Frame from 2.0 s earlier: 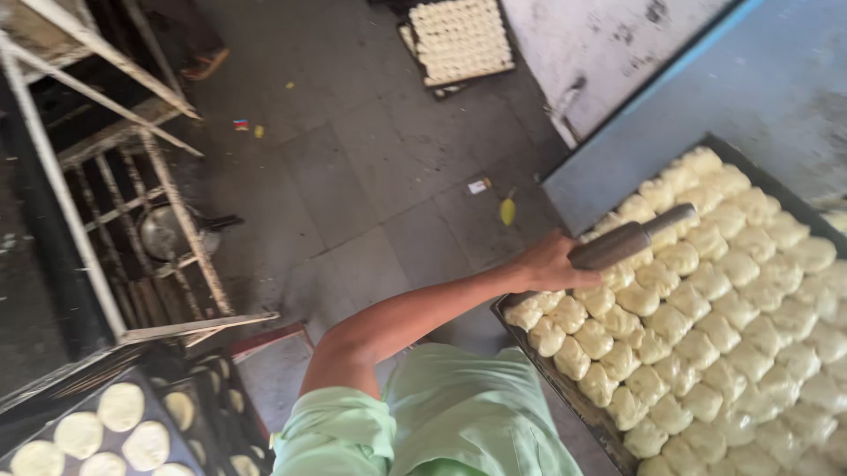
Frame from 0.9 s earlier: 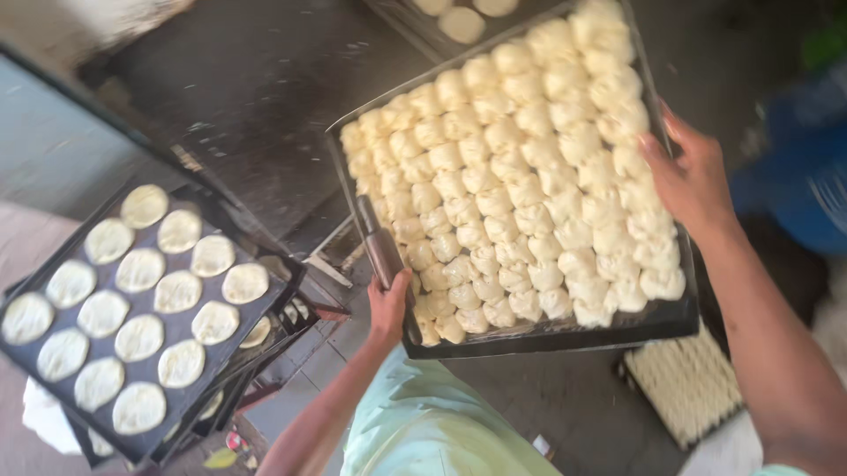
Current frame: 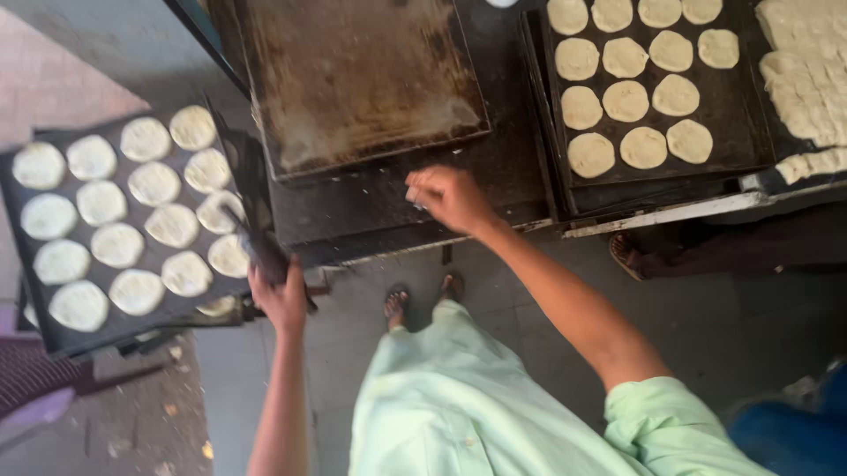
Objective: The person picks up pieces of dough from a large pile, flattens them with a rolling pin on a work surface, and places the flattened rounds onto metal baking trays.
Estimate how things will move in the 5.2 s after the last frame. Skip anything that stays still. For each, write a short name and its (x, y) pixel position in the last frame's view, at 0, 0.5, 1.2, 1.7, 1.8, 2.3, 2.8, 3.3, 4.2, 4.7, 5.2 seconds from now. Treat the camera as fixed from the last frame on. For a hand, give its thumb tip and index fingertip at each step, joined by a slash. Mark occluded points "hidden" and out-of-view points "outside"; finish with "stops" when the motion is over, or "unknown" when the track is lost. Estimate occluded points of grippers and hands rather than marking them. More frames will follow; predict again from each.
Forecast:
dark wooden rolling pin: (265, 254) (285, 170) outside (362, 182) (374, 178) (368, 178) (364, 173) (379, 155) stops
metal baking tray with rusty underside: (360, 66) (356, 76) outside stops
clump of dough balls: hidden hidden (385, 129) (385, 129) (385, 129) (385, 129) (385, 129) (385, 129) (375, 160) (363, 148) (299, 46)
left hand: (296, 259)/(275, 253) (307, 181)/(291, 174) (121, 1)/outside (374, 217)/(353, 187) (385, 209)/(365, 178) (353, 202)/(334, 181) (362, 203)/(356, 182) (349, 173)/(322, 155) (310, 146)/(303, 152) (339, 123)/(324, 107) (315, 36)/(305, 28)
right hand: (413, 196)/(414, 182) (470, 141)/(480, 132) outside (366, 112)/(372, 77) (348, 120)/(358, 92) (404, 149)/(398, 145) (367, 170)/(364, 170) (546, 231)/(557, 236) (442, 117)/(442, 129) (375, 112)/(384, 93) unknown

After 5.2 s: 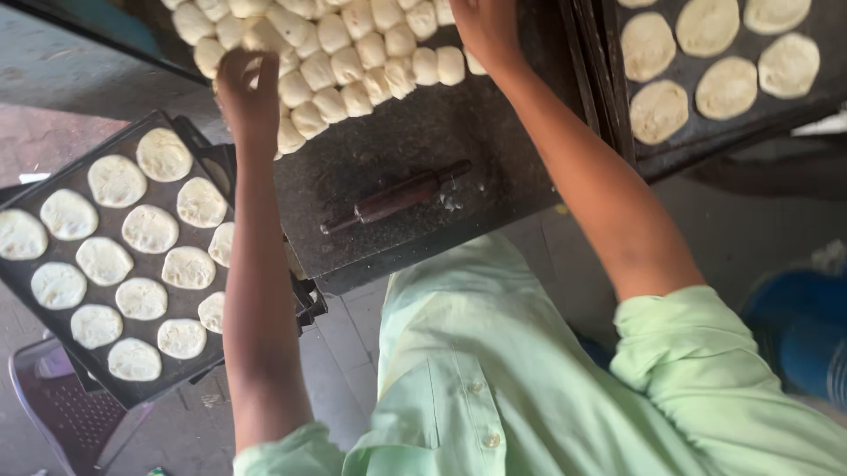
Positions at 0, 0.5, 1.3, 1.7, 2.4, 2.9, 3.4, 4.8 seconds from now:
dark wooden rolling pin: (396, 198) (394, 175) (401, 162) (443, 166) (419, 193) (392, 194) (413, 193) (441, 164)
clump of dough balls: (265, 26) (298, 23) stops
piece of dough: hidden hidden (466, 182) (450, 188) (552, 192) outside stops
piece of dough: (450, 65) (450, 65) (450, 65) (450, 65) (450, 65) (450, 65) (439, 98) (777, 80)
left hand: (284, 56)/(269, 47) (399, 194)/(379, 159) (403, 180)/(374, 153) (436, 178)/(408, 152) (419, 205)/(390, 185) (402, 210)/(372, 190) (416, 208)/(395, 177) (440, 172)/(411, 147)

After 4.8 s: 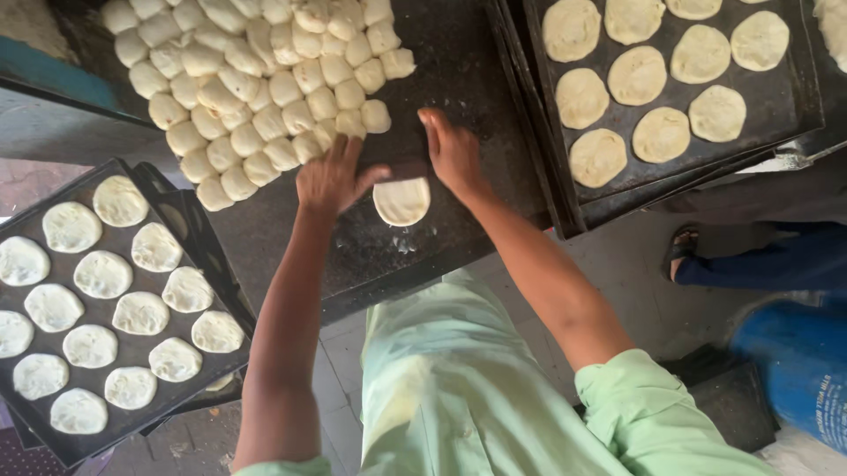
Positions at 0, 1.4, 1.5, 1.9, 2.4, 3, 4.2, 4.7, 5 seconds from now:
dark wooden rolling pin: (397, 172) (321, 139) (321, 139) (321, 139) (321, 139) (321, 139) (323, 158) (369, 175) (371, 188)
baking tray of dough rounds: (668, 59) (627, 2) (621, 2) (612, 88) (150, 251) (76, 282) stops
piece of dough: (760, 41) (760, 41) (760, 41) (724, 119) (231, 253) (164, 297) stops
piece of dough: (401, 198) (401, 198) (401, 198) (762, 187) (311, 279) (187, 342) stops
piece of dough: (214, 194) (214, 194) (214, 194) (214, 194) (214, 194) (214, 194) (387, 170) (375, 160) (375, 160)
left hand: (393, 182)/(361, 158) (543, 112)/(513, 80) (540, 111)/(512, 77) (488, 197)/(452, 155) (47, 464)/(50, 420) (129, 393)/(93, 413) (320, 190)/(294, 165) (364, 186)/(338, 157) (367, 198)/(345, 161)
right hand: (431, 135)/(426, 124) (776, 51)/(778, 58) (769, 57)/(773, 61) (805, 139)/(814, 117) (298, 258)/(298, 247) (185, 228)/(178, 210) (375, 222)/(377, 163) (392, 133)/(390, 123) (400, 157)/(399, 139)

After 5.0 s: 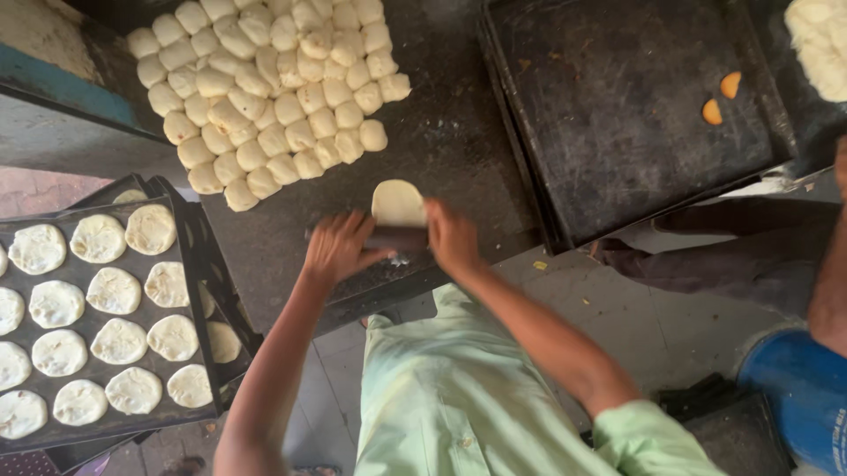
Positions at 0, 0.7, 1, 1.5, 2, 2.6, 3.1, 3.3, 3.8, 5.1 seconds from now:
dark wooden rolling pin: (394, 238) (703, 250) (698, 270) (590, 199) (353, 183) (298, 215) (307, 235) (303, 238) (338, 216) (338, 216)
dark scratched baking tray: (635, 99) (647, 104) (648, 100) (680, 115) (631, 113) (631, 113) (631, 113) (612, 106) (609, 121) (576, 118)
pair of orange half-round pieces: (721, 98) (721, 98) (721, 98) (721, 98) (679, 126) (616, 68) hidden hidden hidden hidden
left hand: (390, 248)/(370, 213) (548, 182)/(506, 151) (527, 172)/(504, 139) (558, 174)/(530, 148) (358, 158)/(320, 143) (312, 234)/(282, 208) (322, 252)/(277, 229) (319, 250)/(281, 231) (529, 171)/(515, 157) (523, 166)/(499, 138)
right hand: (423, 209)/(422, 192) (671, 273)/(670, 278) (669, 287)/(665, 301) (590, 235)/(603, 232) (685, 134)/(707, 131) (613, 70)/(629, 72) outside (522, 197)/(541, 192) (526, 243)/(537, 245) (670, 218)/(680, 209)

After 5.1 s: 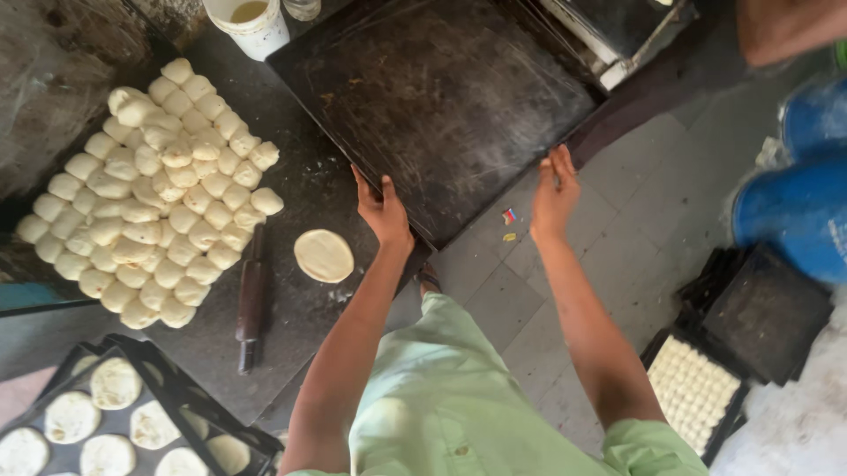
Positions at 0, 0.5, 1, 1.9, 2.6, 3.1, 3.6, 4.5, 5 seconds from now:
dark wooden rolling pin: (251, 299) (251, 299) (223, 310) (231, 309) (267, 306) (295, 278) (322, 251) (301, 277) (261, 303)
dark scratched baking tray: (437, 99) (409, 84) (421, 76) stops
piece of dough: (323, 255) (323, 255) (310, 278) (441, 180) (475, 168) stops
piece of dough: (266, 201) (266, 201) (266, 201) (266, 201) (266, 201) (312, 214) (360, 228) (317, 280) (315, 270)
left hand: (387, 179)/(354, 163) (329, 240)/(277, 219) (236, 327)/(199, 324) (243, 323)/(206, 326) (275, 321)/(239, 309) unknown
right hand: (545, 161)/(556, 145) (444, 151)/(455, 125) (300, 277)/(298, 270) (444, 166)/(448, 149) (316, 242)/(307, 230) (340, 275)/(322, 257) (368, 252)/(350, 240) (314, 220)/(304, 213) (316, 253)/(318, 238)

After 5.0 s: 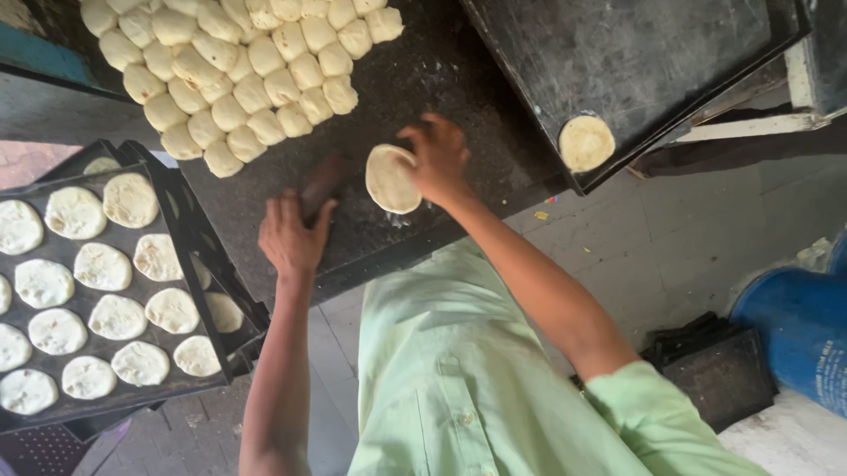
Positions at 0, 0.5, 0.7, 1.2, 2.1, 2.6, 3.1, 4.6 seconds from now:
dark wooden rolling pin: (318, 188) (284, 193) (284, 203) (288, 229) (288, 229) (288, 229) (310, 183) (349, 199)
piece of dough: (393, 178) (542, 130) (525, 100) (502, 114) stops
piece of dough: (340, 95) (340, 95) (340, 95) (340, 95) (340, 95) (340, 95) (359, 126) (353, 165)
left hand: (337, 206)/(302, 191) (293, 208)/(252, 204) (297, 214)/(246, 203) outside/(493, 459) outside (405, 296)/(364, 223) (322, 204)/(271, 183) (337, 209)/(314, 170)
right hand: (394, 160)/(402, 145) (533, 118)/(527, 119) (564, 118)/(552, 113) (497, 114)/(488, 105) (421, 144)/(417, 135) (375, 146)/(368, 131) (371, 138)/(354, 123) (387, 152)/(383, 139)

